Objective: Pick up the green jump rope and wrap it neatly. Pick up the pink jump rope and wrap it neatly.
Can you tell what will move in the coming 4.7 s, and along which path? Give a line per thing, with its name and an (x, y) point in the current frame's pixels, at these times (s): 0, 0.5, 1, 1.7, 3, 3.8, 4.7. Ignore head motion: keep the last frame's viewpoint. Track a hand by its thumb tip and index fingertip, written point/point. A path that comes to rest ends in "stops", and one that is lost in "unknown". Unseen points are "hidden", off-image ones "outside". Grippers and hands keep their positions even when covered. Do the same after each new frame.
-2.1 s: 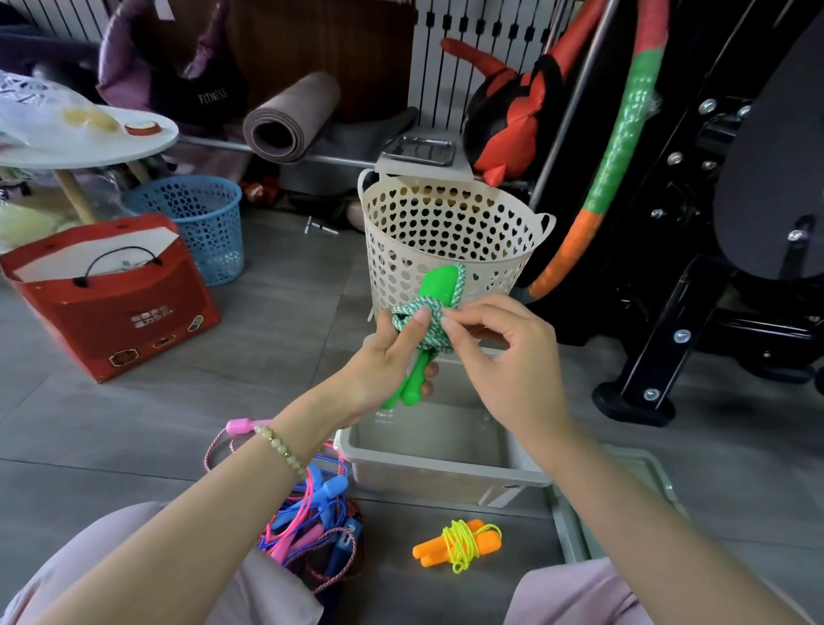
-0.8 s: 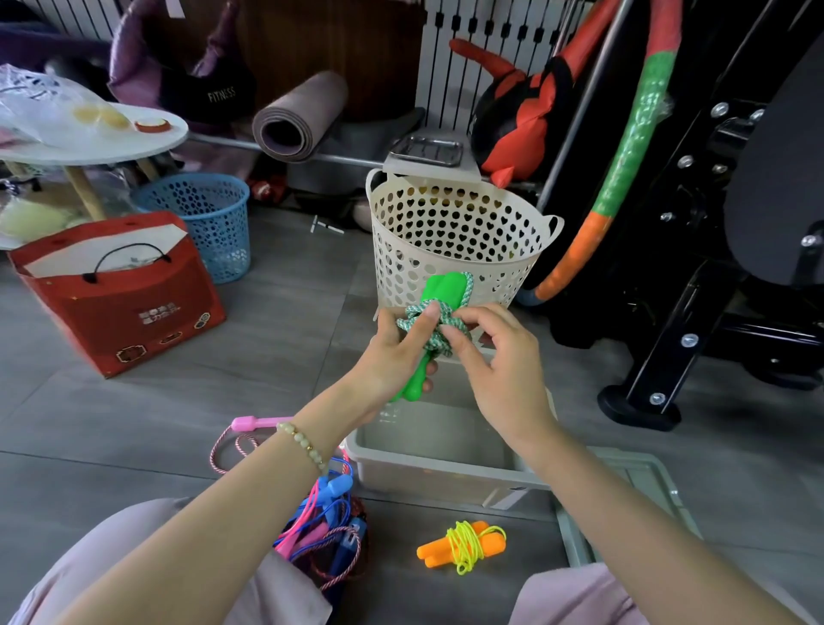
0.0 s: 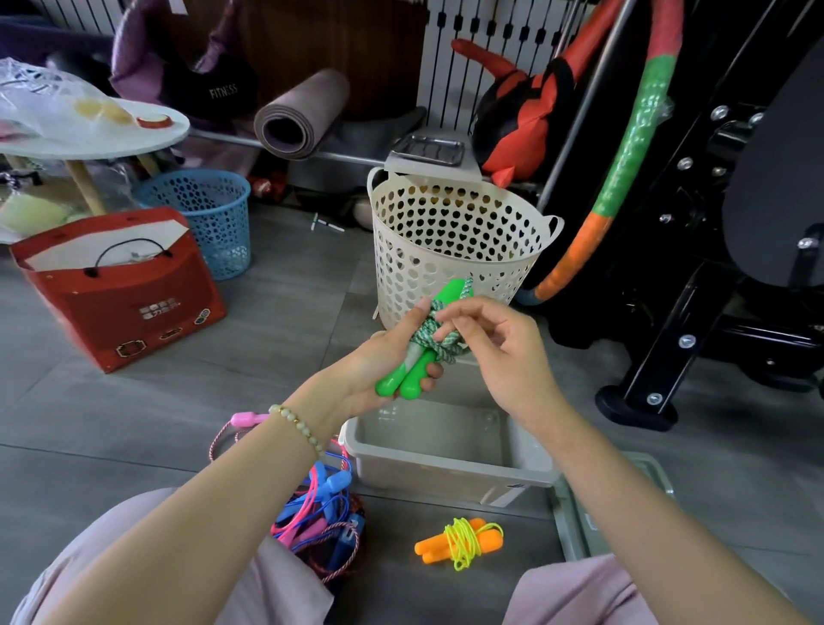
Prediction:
green jump rope: (435, 335) (426, 326) (425, 331) (438, 330) (428, 309) (498, 448) (477, 583)
left hand: (432, 298)/(451, 335) (423, 291)/(447, 325) (424, 294)/(441, 331) (443, 309)/(456, 338) (399, 292)/(414, 304) (494, 423)/(484, 411) (385, 523)/(379, 539)
right hand: (456, 313)/(437, 309) (440, 341)/(439, 329) (448, 327)/(447, 310) (452, 317)/(452, 314) (421, 336)/(423, 334) (514, 419)/(509, 417) (488, 563)/(504, 567)

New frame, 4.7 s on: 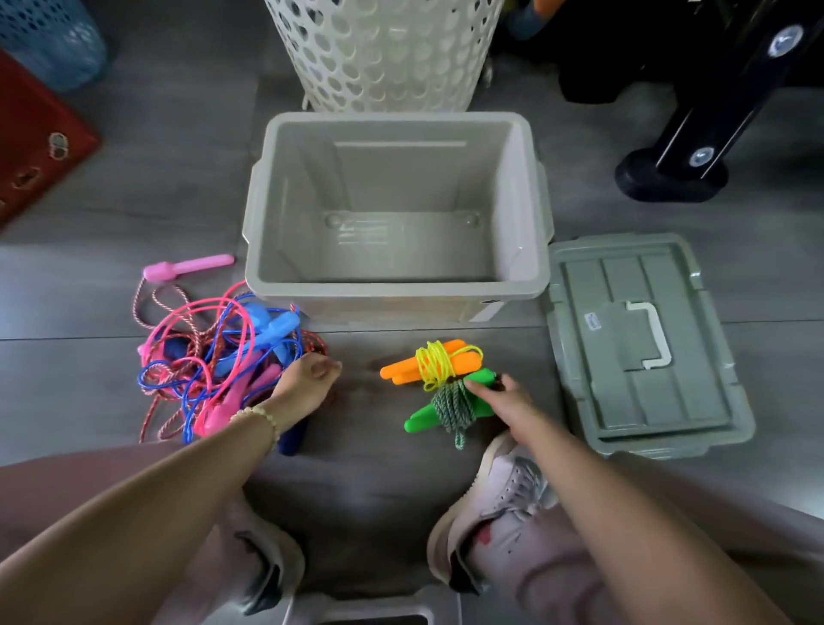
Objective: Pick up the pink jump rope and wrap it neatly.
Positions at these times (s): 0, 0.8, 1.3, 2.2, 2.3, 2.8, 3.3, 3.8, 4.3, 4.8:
pink jump rope: (212, 374) (212, 374) (173, 380) outside hidden hidden outside outside outside outside
left hand: (338, 363)/(335, 379) (192, 374)/(185, 368) (222, 372)/(224, 356) outside outside/(143, 109) unknown
right hand: (465, 382)/(487, 379) (285, 365)/(296, 357) (211, 349)/(213, 354) outside unknown

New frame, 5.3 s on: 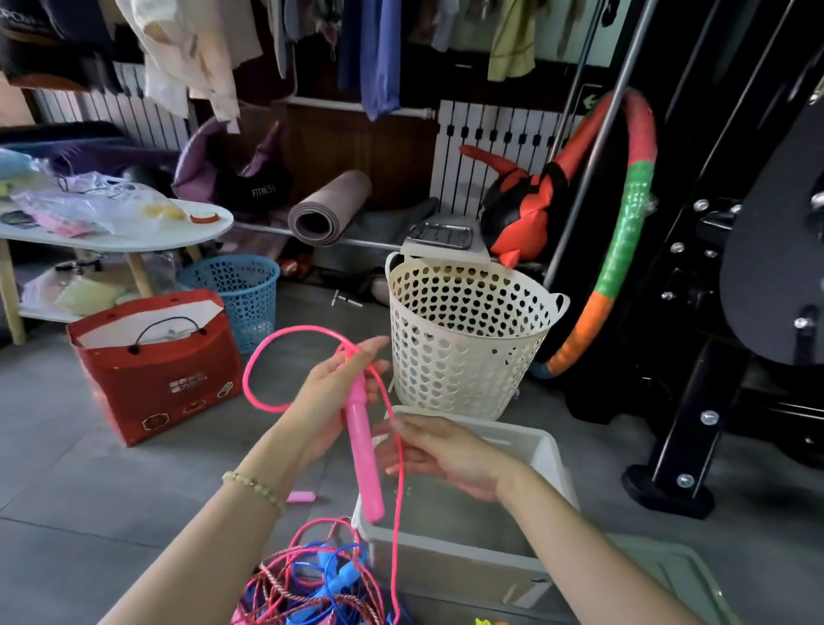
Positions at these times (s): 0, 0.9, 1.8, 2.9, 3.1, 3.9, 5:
pink jump rope: (359, 419) (350, 428) (365, 417) (337, 414) (319, 430) (322, 434) (335, 444)
tangle of blue and pink striped jump ropes: (319, 582) (319, 582) (319, 582) (319, 582) (319, 582) (319, 582) (331, 607)
left hand: (374, 346)/(390, 340) (388, 354)/(399, 347) (391, 341)/(412, 337) (355, 319)/(372, 324) (370, 346)/(380, 344) (369, 351)/(387, 351) (374, 362)/(398, 376)
right hand: (387, 425)/(366, 432) (390, 404)/(376, 387) (393, 398)/(376, 382) (349, 458)/(332, 446) (384, 399)/(374, 410) (411, 376)/(399, 375) (425, 359)/(387, 372)

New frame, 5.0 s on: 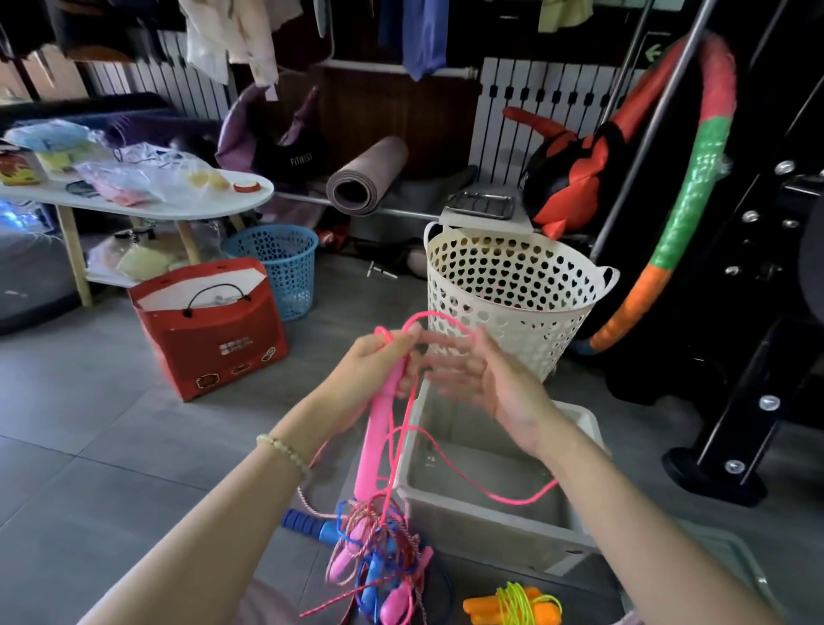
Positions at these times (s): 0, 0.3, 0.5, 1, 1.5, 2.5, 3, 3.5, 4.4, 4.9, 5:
pink jump rope: (382, 406) (369, 381) (365, 446) (357, 389) (339, 423) (293, 427) (345, 407) (432, 369) (480, 349) (473, 356) (495, 380)
tangle of blue and pink striped jump ropes: (371, 557) (370, 549) (371, 539) (366, 552) (384, 519) (368, 523) (374, 551) stops
left hand: (421, 328)/(444, 343) (398, 296)/(424, 300) (428, 395)/(439, 407) (377, 294)/(401, 301) (390, 364)/(404, 371) (340, 357)/(355, 375) (361, 367)/(376, 382) (428, 314)/(439, 317) (493, 333)/(507, 348) (486, 342)/(499, 344) (513, 371)/(525, 371)
right hand: (473, 326)/(433, 339) (420, 388)/(404, 389) (461, 323)/(448, 322) (389, 424)/(375, 425) (429, 294)/(413, 297) (368, 338)/(365, 337) (374, 327)/(368, 333) (435, 371)/(424, 373) (482, 378)/(471, 393) (510, 352)/(518, 347) (509, 355)/(533, 304)

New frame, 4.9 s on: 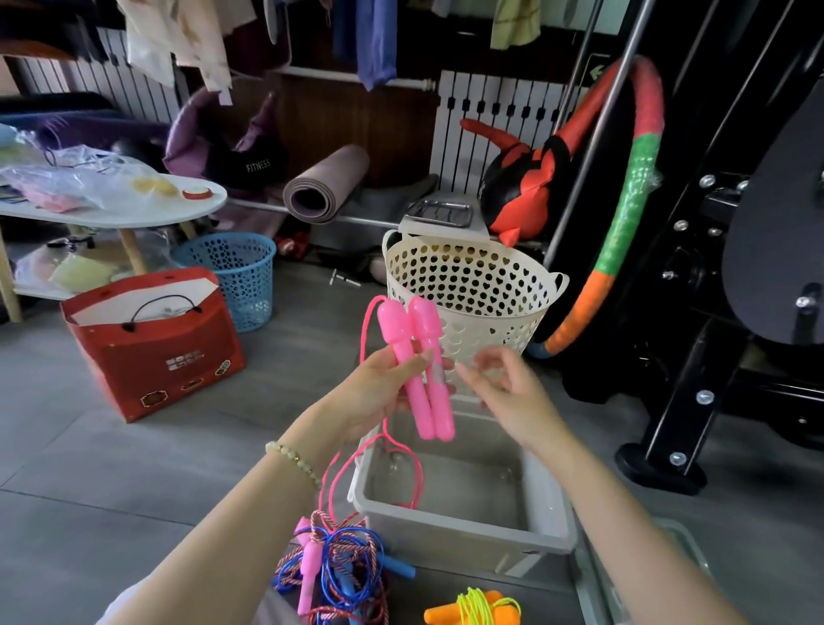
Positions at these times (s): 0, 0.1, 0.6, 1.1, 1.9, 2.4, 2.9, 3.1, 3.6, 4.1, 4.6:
pink jump rope: (420, 365) (440, 388) (443, 415) (443, 405) (447, 385) (423, 345) (354, 328) (338, 338) (407, 422) (413, 440) (385, 396)
left hand: (432, 351)/(445, 352) (457, 378)/(470, 378) (464, 410)/(480, 417) (470, 419)/(472, 420) (467, 401)/(458, 436) (437, 358)/(438, 385) (366, 327)/(378, 350) (350, 335)/(356, 362) (410, 443)/(375, 462) (414, 444)/(384, 466) (385, 377)/(379, 450)
right hand: (455, 360)/(464, 355) (450, 363)/(475, 312) (430, 383)/(442, 339) (430, 372)/(446, 333) (439, 348)/(457, 316) (432, 335)/(425, 321) (404, 385)/(397, 370) (409, 375)/(411, 374) (395, 389)/(395, 389) (416, 375)/(387, 402) (382, 452)/(370, 389)

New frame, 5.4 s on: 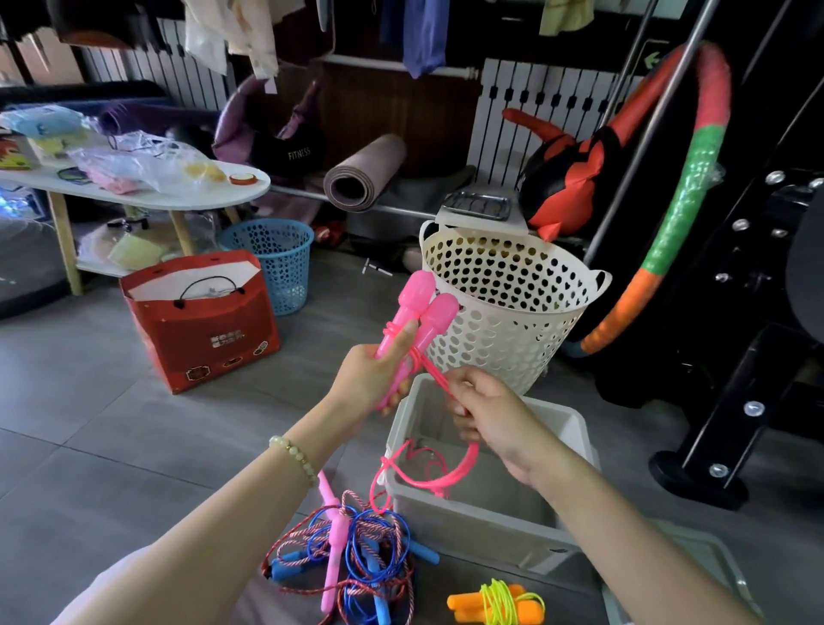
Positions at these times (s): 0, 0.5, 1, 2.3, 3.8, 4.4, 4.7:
pink jump rope: (409, 341) (424, 369) (415, 385) (429, 400) (414, 353) (419, 375) (406, 370)
left hand: (416, 319)/(406, 378) (436, 364)/(407, 401) (430, 401)/(376, 393) (431, 393)/(416, 447) (424, 343)/(400, 392) (437, 394)/(429, 373) (419, 382)/(397, 376)
right hand: (446, 379)/(438, 388) (458, 356)/(458, 380) (432, 373)/(439, 382) (500, 318)/(403, 369) (443, 354)/(438, 381) (421, 366)/(430, 390) (432, 387)/(431, 386)

